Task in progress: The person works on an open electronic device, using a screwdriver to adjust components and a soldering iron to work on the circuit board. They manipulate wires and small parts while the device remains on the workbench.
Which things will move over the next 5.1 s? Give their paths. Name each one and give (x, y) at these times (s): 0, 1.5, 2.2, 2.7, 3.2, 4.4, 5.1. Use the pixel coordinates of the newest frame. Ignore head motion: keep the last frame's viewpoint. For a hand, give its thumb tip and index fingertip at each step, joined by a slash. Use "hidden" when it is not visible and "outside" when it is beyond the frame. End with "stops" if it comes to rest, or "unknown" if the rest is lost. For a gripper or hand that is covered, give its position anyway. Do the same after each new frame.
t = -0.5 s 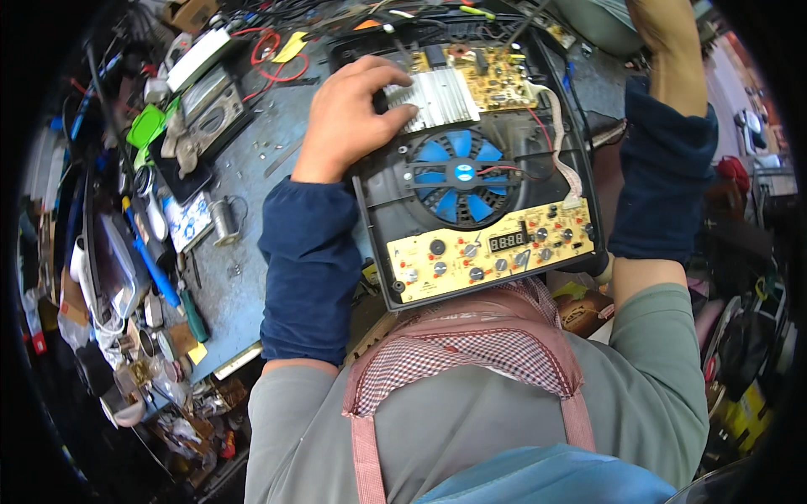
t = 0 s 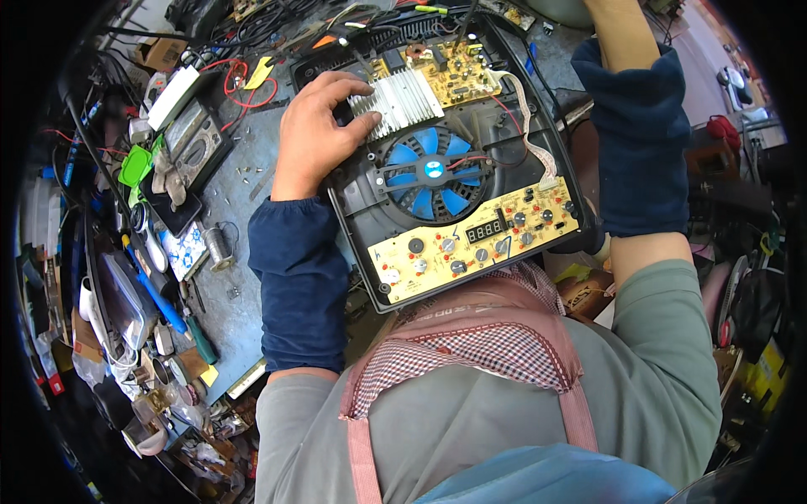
left hand: (372, 117)/(365, 93) (199, 138)/(197, 135) (237, 161)/(233, 159) (253, 154)/(245, 152) (275, 164)/(272, 159) (135, 183)/(140, 179) (319, 104)/(316, 91)

